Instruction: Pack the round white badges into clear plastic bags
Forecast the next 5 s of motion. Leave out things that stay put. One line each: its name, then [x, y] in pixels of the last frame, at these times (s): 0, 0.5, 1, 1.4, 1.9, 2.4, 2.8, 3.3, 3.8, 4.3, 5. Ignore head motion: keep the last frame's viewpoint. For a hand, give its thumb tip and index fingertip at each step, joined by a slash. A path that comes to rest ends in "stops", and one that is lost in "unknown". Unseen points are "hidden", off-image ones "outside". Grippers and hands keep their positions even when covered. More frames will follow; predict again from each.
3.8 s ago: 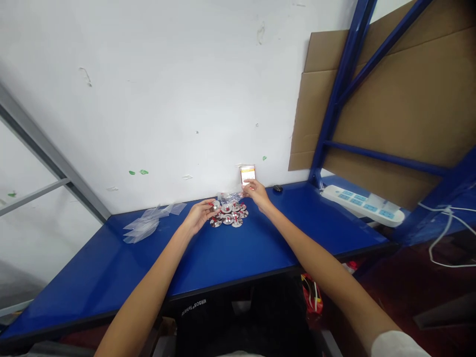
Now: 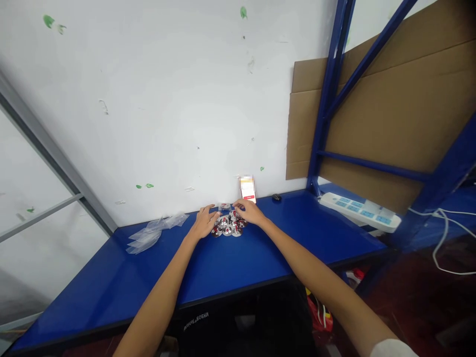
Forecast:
left hand: [219, 214]/[221, 215] [221, 212]/[222, 207] [223, 207]/[226, 198] [220, 206]/[220, 205] [214, 208]/[217, 207] [217, 209]/[218, 209] [217, 209]/[220, 207] [220, 210]/[223, 208] [221, 211]/[222, 210] stops

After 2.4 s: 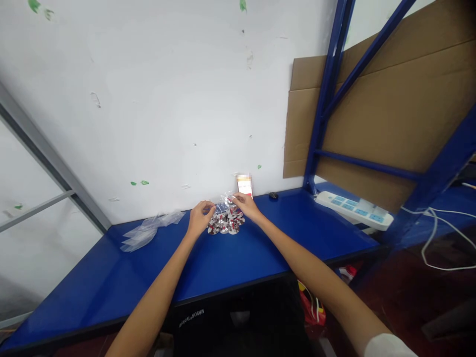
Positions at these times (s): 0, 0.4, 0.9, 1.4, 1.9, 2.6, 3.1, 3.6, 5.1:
clear plastic bag: [223, 202] [223, 203] [224, 204] [223, 205] [222, 208] [222, 210] [221, 205] [222, 199] [231, 217]
round white badge: [228, 200] [227, 202] [226, 204] [224, 203] [223, 206] [223, 208] [216, 205] [206, 201] [220, 208]
left hand: [214, 207]/[215, 206] [214, 206]/[217, 205] [217, 207]/[220, 205] [218, 208]/[219, 207] [218, 209]/[220, 209] [218, 210]/[219, 210] [213, 207]/[213, 208] [205, 203]/[204, 206] [219, 209]/[217, 211]
right hand: [230, 198]/[230, 199] [229, 199]/[230, 200] [228, 201]/[227, 201] [228, 202]/[225, 203] [227, 207]/[224, 204] [227, 207]/[225, 204] [230, 203]/[229, 201] [235, 198]/[236, 197] [226, 212]/[225, 206]

